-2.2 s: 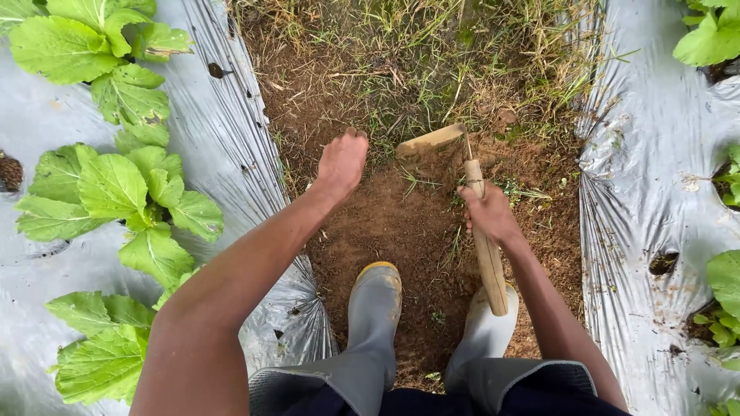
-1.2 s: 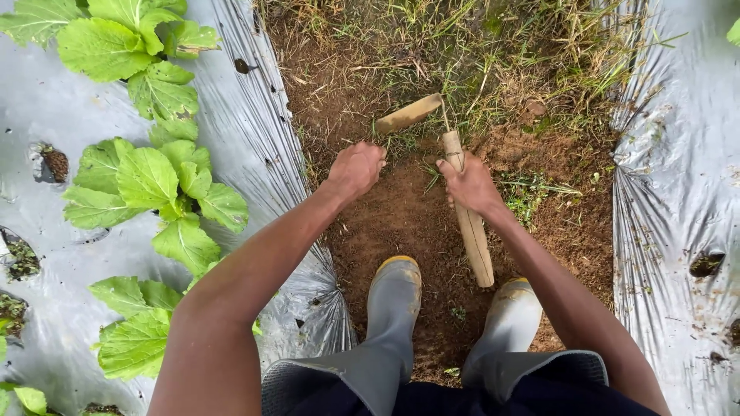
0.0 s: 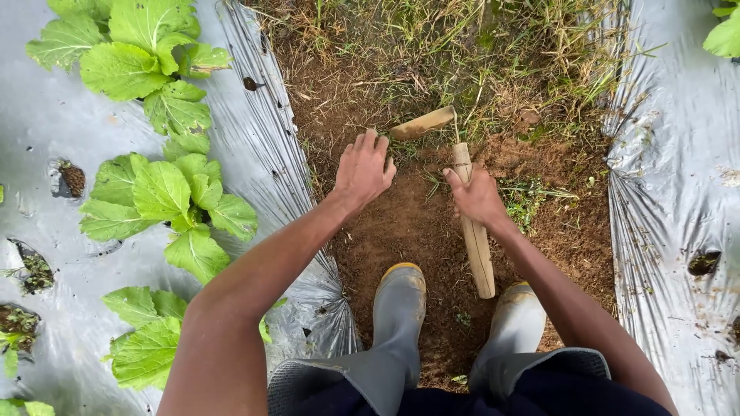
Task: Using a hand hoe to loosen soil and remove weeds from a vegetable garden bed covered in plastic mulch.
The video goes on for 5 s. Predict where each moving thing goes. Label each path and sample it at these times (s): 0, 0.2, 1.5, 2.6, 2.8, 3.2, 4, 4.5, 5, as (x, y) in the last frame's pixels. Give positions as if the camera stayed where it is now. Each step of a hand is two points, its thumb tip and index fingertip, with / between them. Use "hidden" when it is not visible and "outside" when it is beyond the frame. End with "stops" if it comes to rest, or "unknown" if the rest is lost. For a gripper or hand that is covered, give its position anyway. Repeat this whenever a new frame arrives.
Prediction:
left hand: (387, 159)/(384, 146) (403, 161)/(400, 132) (390, 177)/(389, 177) (409, 229)/(398, 222) (405, 216)/(400, 210) (411, 206)/(407, 200) (413, 175)/(391, 171) (408, 181)/(398, 184) (401, 189)/(394, 188)

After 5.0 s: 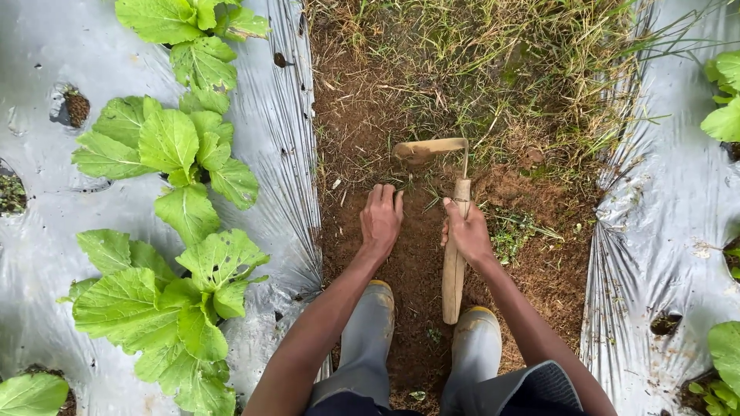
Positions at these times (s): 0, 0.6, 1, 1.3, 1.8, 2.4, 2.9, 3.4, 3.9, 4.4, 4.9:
hand hoe with wooden handle: (461, 201) (466, 205) (453, 204) (454, 205) (463, 192) (445, 135) (438, 182) (440, 184) (429, 219) (438, 217) (474, 235)
left hand: (401, 196)/(394, 194) (398, 202)/(396, 198) (393, 177)/(391, 172) (388, 187)/(386, 183) (383, 186)/(385, 185) (402, 204)/(402, 207) (406, 179)/(400, 184) (410, 219)/(412, 207) (382, 217)/(377, 210) (381, 217)/(375, 214) (379, 210)/(381, 193)
right hand: (448, 204)/(444, 213) (454, 205)/(449, 216) (440, 202)/(440, 215) (444, 204)/(442, 214) (449, 196)/(447, 202) (434, 145)/(446, 130) (429, 179)/(431, 191) (430, 184)/(436, 196) (413, 217)/(418, 233) (428, 211)/(426, 227) (463, 231)/(457, 246)

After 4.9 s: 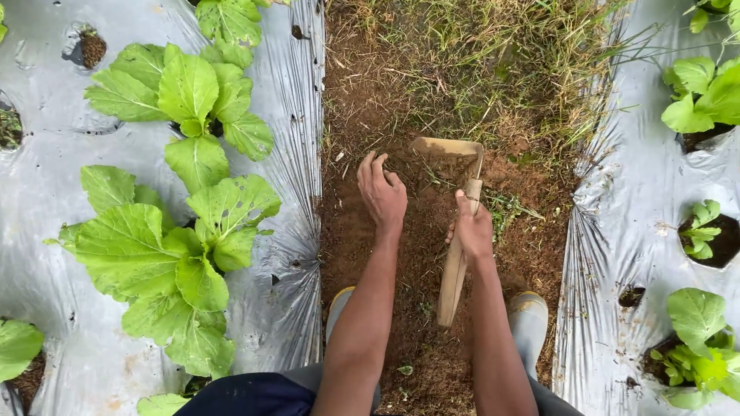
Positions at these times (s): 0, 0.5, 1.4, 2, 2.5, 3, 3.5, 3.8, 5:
hand hoe with wooden handle: (471, 201) (471, 192) (441, 194) (440, 174) (423, 166) (426, 182) (422, 178) (419, 183) (415, 176)
left hand: (382, 175)/(385, 158) (428, 184)/(425, 177) (381, 180)/(367, 170) (372, 176)/(363, 152) (381, 192)/(375, 174) (379, 192)/(378, 181) (380, 190)/(380, 181) (379, 191)/(380, 182) (354, 199)/(358, 187)
right hand: (461, 197)/(453, 212) (463, 186)/(458, 199) (433, 191)/(431, 204) (429, 171)/(426, 184) (413, 158)/(410, 174) (414, 177)/(413, 190) (408, 178)/(412, 189) (412, 185)/(412, 195) (401, 180)/(405, 190)

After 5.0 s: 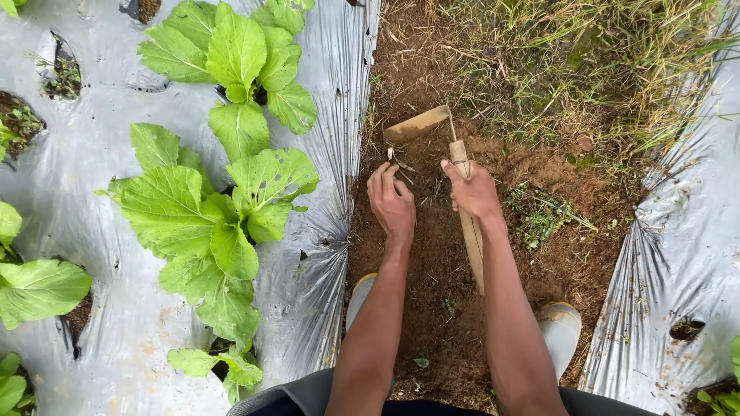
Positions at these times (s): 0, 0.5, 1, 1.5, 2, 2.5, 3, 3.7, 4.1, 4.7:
hand hoe with wooden handle: (461, 165) (459, 154) (441, 164) (449, 168) (455, 157) (437, 160) (435, 161) (446, 163) (442, 172) (451, 171)
left hand: (391, 181)/(398, 169) (388, 179)/(380, 150) (393, 176)/(391, 161) (375, 180)/(378, 156) (381, 184)/(375, 158) (393, 179)/(381, 157) (393, 181)/(386, 162) (389, 191)/(387, 175) (370, 194)/(370, 171) (388, 188)/(381, 165)
right hand: (445, 168)/(448, 179) (443, 158)/(444, 167) (426, 172)/(430, 177) (437, 182)/(440, 184) (438, 167)/(444, 169) (428, 175)/(434, 173) (423, 176)/(428, 174) (433, 176)/(436, 176) (429, 179)/(432, 185) (436, 185)/(446, 188)

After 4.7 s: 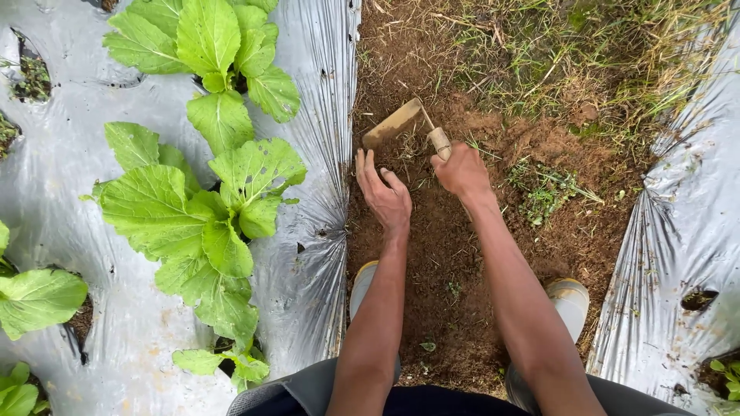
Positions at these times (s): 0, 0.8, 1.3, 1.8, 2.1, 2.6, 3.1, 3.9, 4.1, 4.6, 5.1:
hand hoe with wooden handle: (445, 151) (444, 137) (437, 159) (469, 138) (470, 131) (479, 118) (472, 135) (445, 115) (437, 127) (433, 135) (434, 139)
left hand: (381, 174)/(371, 151) (376, 186)/(377, 164) (384, 188)/(373, 167) (435, 173)/(421, 148) (420, 177)/(417, 156) (399, 170)/(386, 153) (402, 173)/(387, 155) (395, 176)/(390, 155) (397, 176)/(390, 155) (365, 143)/(353, 117) (397, 155)/(381, 132)
right hand: (430, 168)/(441, 169) (428, 139)/(435, 150) (424, 166)/(431, 167) (460, 129)/(457, 144) (459, 135)/(465, 150) (464, 116)/(466, 126) (458, 138)/(463, 148) (429, 119)/(432, 128) (422, 136)/(431, 143) (415, 141)/(425, 148) (417, 141)/(430, 153)

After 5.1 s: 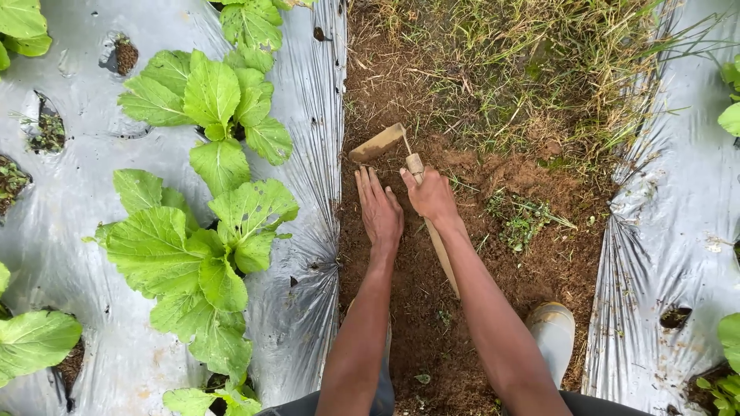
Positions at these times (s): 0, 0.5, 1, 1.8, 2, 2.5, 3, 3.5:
hand hoe with wooden handle: (419, 176) (418, 168) (424, 178) (435, 166) (425, 162) (451, 197) (567, 229) (576, 245)
left hand: (386, 191)/(371, 170) (411, 207)/(409, 191) (369, 203)/(367, 186) (401, 207)/(398, 183) (401, 210)/(406, 192) (381, 191)/(366, 172) (481, 194)/(475, 171) (533, 217)/(549, 205)
right hand: (403, 178)/(416, 188) (400, 176)/(416, 180) (409, 186)/(421, 192) (419, 164)/(429, 173) (412, 162)/(424, 166) (441, 201)/(452, 205) (570, 216)/(551, 225) (579, 233)/(562, 237)

